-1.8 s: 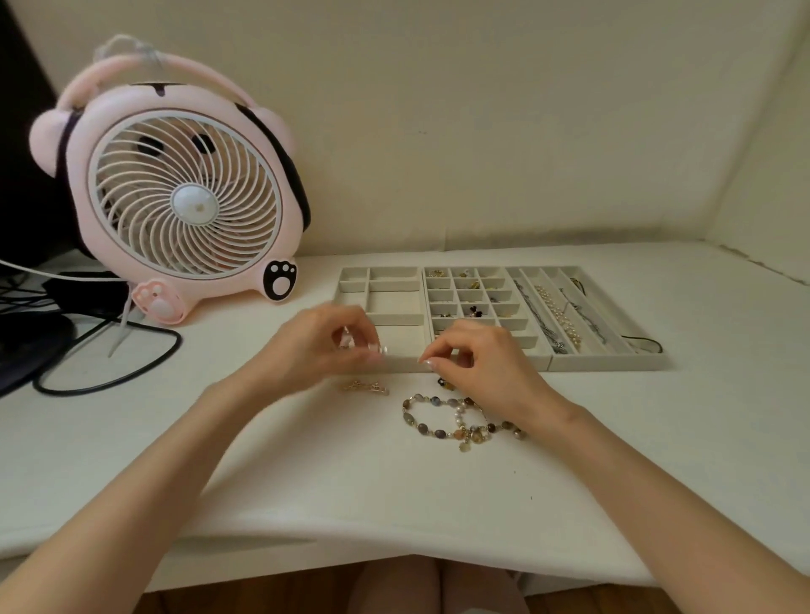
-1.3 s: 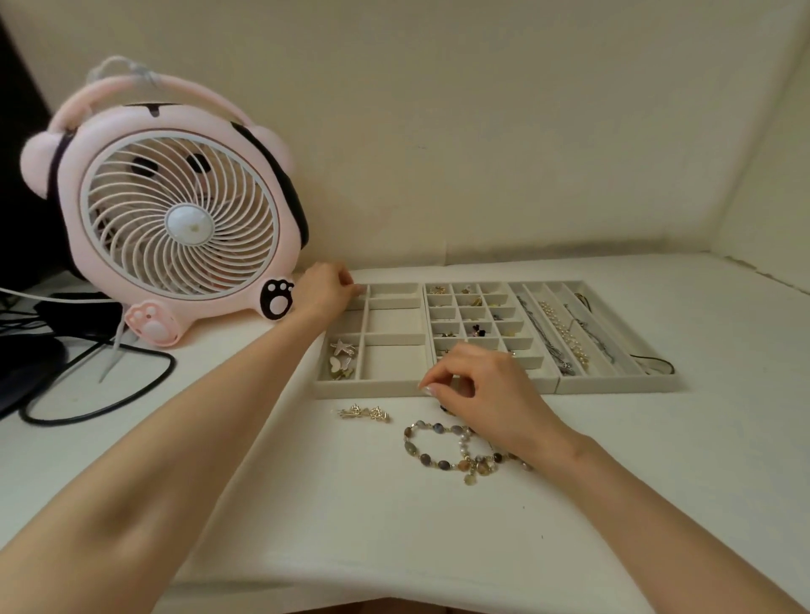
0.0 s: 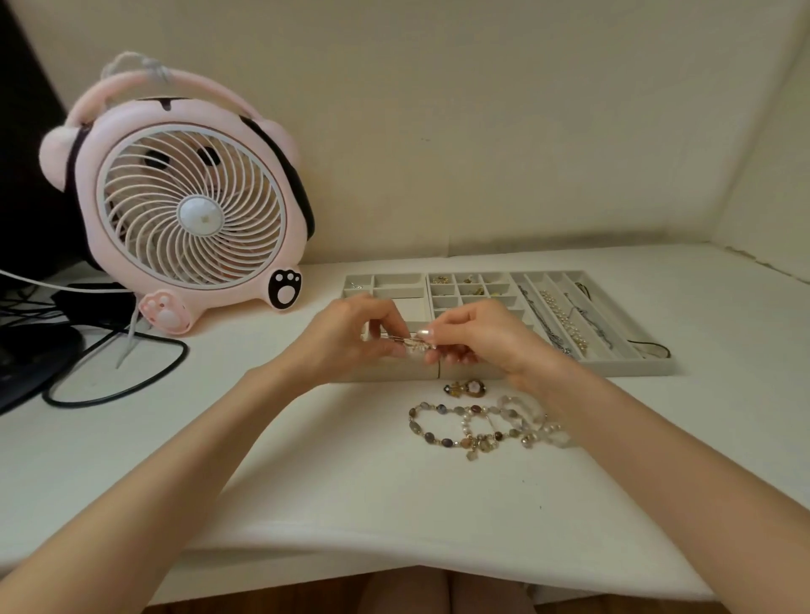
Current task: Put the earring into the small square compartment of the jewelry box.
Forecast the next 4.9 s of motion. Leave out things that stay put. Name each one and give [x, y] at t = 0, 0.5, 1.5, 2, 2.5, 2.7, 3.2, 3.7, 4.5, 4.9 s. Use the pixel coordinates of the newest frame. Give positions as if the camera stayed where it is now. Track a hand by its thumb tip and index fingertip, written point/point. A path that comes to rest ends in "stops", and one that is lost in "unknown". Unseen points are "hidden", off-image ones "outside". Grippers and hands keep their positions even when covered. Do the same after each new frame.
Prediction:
gold pearl clip: [410, 341] [352, 310] [359, 311] stops
dark jeweled clip: [464, 387] [466, 388] [456, 309] [404, 282] stops
pale pink bead bracelet: [529, 422] [529, 422] [529, 422] [529, 422] [529, 422] [529, 422] [546, 422] [548, 412] [507, 323] [415, 294]
left hand: [406, 351]/[402, 338] [361, 300]/[345, 303] [436, 305]/[428, 306] [404, 273]/[392, 272] [418, 269]/[411, 271] [444, 298]/[438, 300] [461, 361]/[461, 363] [523, 391]/[513, 369] [484, 292]/[511, 305] [423, 260]/[435, 275]
right hand: [423, 336]/[419, 343] [462, 367]/[458, 369] [456, 324]/[457, 306] [474, 335]/[467, 336] [457, 367]/[455, 367] [456, 389]/[460, 381] [504, 403]/[497, 388] [507, 380]/[519, 372] [510, 289]/[506, 278] [494, 345]/[487, 338]

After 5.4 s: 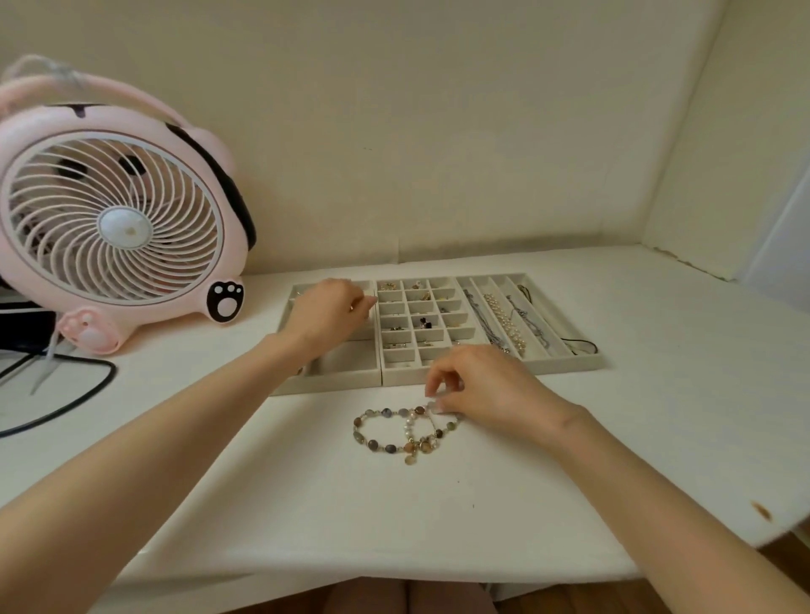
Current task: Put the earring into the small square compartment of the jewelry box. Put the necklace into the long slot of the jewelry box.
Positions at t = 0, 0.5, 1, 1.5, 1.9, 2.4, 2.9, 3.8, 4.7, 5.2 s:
multicolored bead bracelet: [406, 429] [408, 398] [442, 377] [422, 378] [416, 318] [358, 332] [342, 355] [333, 344] stops
jewelry tray with long slots: [525, 320] [525, 320] [525, 320] [525, 320] [525, 320] [525, 320] [525, 320] [526, 321] [529, 354] [530, 365]
left hand: [372, 292]/[353, 314] [446, 365]/[431, 364] [451, 363]/[442, 344] [449, 356]/[449, 414] [401, 295]/[429, 297] [385, 308]/[381, 325] [364, 301]/[350, 339] [309, 316]/[285, 296] [437, 331]/[446, 329] [451, 369]/[481, 393]
right hand: [425, 403]/[423, 393] [430, 353]/[440, 349] [436, 307]/[433, 302] [432, 310]/[428, 293] [442, 309]/[439, 287] [441, 331]/[431, 322] [439, 337]/[429, 330] [569, 316]/[573, 303] [570, 360]/[570, 354] [499, 319]/[498, 314]

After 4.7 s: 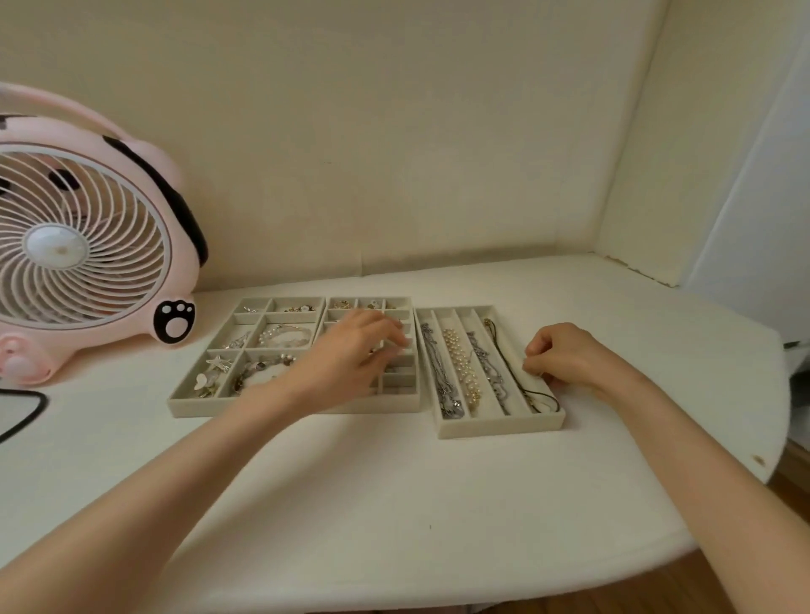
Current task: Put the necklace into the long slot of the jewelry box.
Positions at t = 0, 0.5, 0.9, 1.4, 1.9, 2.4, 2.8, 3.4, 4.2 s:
silver chain necklace: [440, 373] [440, 373] [434, 381] [434, 382] [428, 367] [427, 368] [427, 357] [428, 357] [427, 333]
left hand: [395, 346]/[405, 344] [408, 385]/[440, 407] [418, 394]/[435, 419] [411, 350]/[419, 346] [413, 329]/[411, 322] [403, 318]/[403, 322] [405, 327]/[395, 318] [408, 320]/[401, 318] [407, 349]/[421, 346]
right hand: [527, 369]/[527, 364] [457, 332]/[457, 327] [422, 339]/[423, 330] [420, 322]/[425, 319] [403, 309]/[399, 299] [412, 312]/[397, 291] [420, 300]/[405, 278] [416, 292]/[400, 279] [428, 252]/[421, 233]

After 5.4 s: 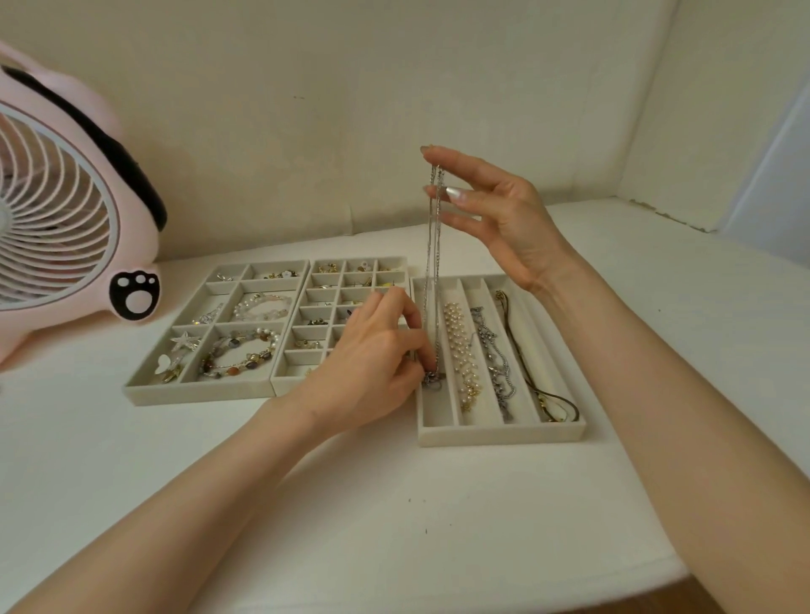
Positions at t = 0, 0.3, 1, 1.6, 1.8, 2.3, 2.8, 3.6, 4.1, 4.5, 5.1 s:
silver chain necklace: [433, 279] [436, 276] [443, 280] [460, 256] [468, 268] [448, 282] [433, 299] [422, 306] [420, 313] [428, 320] [427, 318]
left hand: [408, 354]/[431, 367] [410, 355]/[428, 367] [402, 350]/[427, 367] [438, 369]/[433, 368] [441, 358]/[442, 356] [424, 362]/[449, 366] [432, 375]/[455, 377] [412, 365]/[440, 383] [411, 376]/[437, 395] stops
right hand: [446, 201]/[431, 160] [448, 199]/[433, 155] [456, 195]/[436, 160] [482, 176]/[476, 133] [479, 186]/[471, 149] [455, 199]/[445, 166] [429, 210]/[413, 186] [423, 217]/[405, 198] [419, 224]/[405, 209] [426, 235]/[421, 218] [423, 226]/[413, 216]

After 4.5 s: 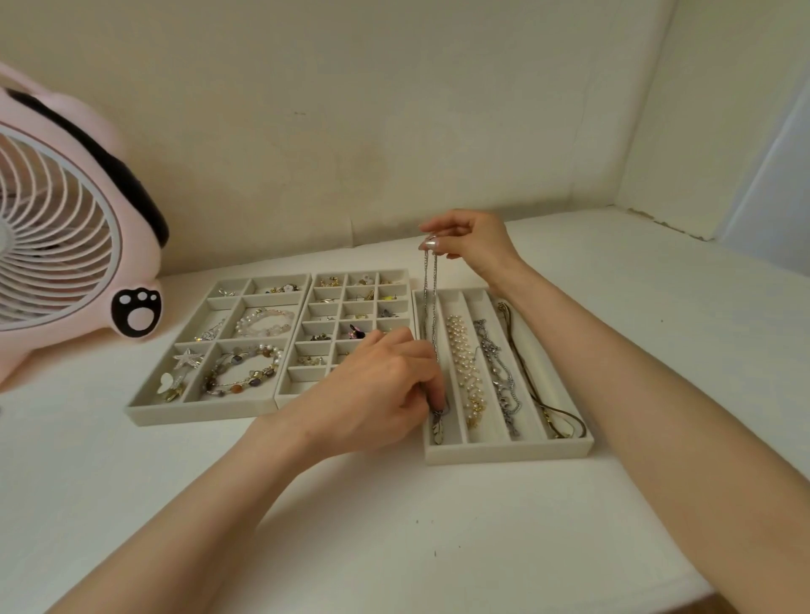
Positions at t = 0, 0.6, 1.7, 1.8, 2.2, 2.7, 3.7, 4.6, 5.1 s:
silver chain necklace: [432, 334] [429, 331] [432, 331] [431, 331] [428, 336] [427, 336] [431, 372] [444, 375] [444, 375]
pearl and gold necklace: [467, 371] [467, 371] [467, 371] [467, 371] [467, 371] [467, 371] [467, 371] [469, 378] [467, 353]
left hand: [419, 391]/[444, 410] [417, 391]/[444, 410] [420, 395]/[442, 411] [420, 395]/[442, 411] [421, 395]/[443, 411] [422, 395]/[444, 411] [411, 370]/[436, 382] [465, 368]/[480, 368] [463, 314]/[443, 281]
right hand: [427, 248]/[422, 231] [424, 239]/[415, 229] [425, 241]/[418, 232] [423, 245]/[418, 236] [417, 246]/[412, 238] [419, 256]/[410, 243] [444, 291]/[435, 284] [444, 307]/[450, 301] [452, 279]/[460, 276]

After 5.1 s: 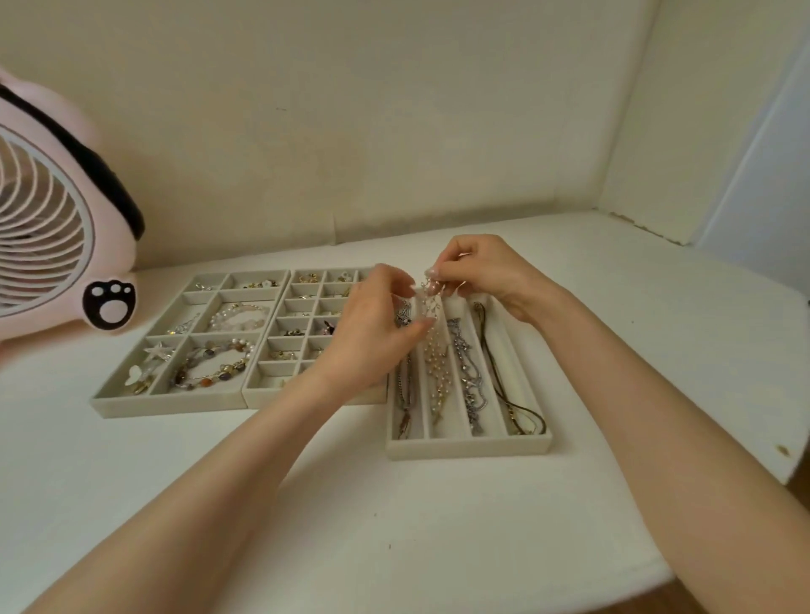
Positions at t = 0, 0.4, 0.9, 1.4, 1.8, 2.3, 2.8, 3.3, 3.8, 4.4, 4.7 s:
pearl and gold necklace: [435, 351] [429, 347] [417, 325] [380, 266] [382, 257] [411, 272] [430, 268] [435, 271] [435, 267] [464, 303] [458, 329]
left hand: [434, 312]/[416, 279] [418, 294]/[415, 298] [371, 264]/[369, 265] [317, 252]/[311, 239] [330, 257]/[314, 241] [356, 270]/[355, 263] [353, 281]/[369, 281] [374, 310]/[370, 306] [372, 299]/[359, 297] [445, 365]/[436, 360] [419, 378]/[451, 399]
right hand: [426, 278]/[434, 274] [410, 278]/[403, 273] [414, 307]/[412, 305] [424, 303]/[411, 290] [441, 285]/[433, 262] [467, 250]/[461, 248] [484, 244]/[494, 236] [484, 238]/[489, 240] [489, 236]/[504, 244] [495, 239]/[498, 244] [468, 257]/[474, 262]

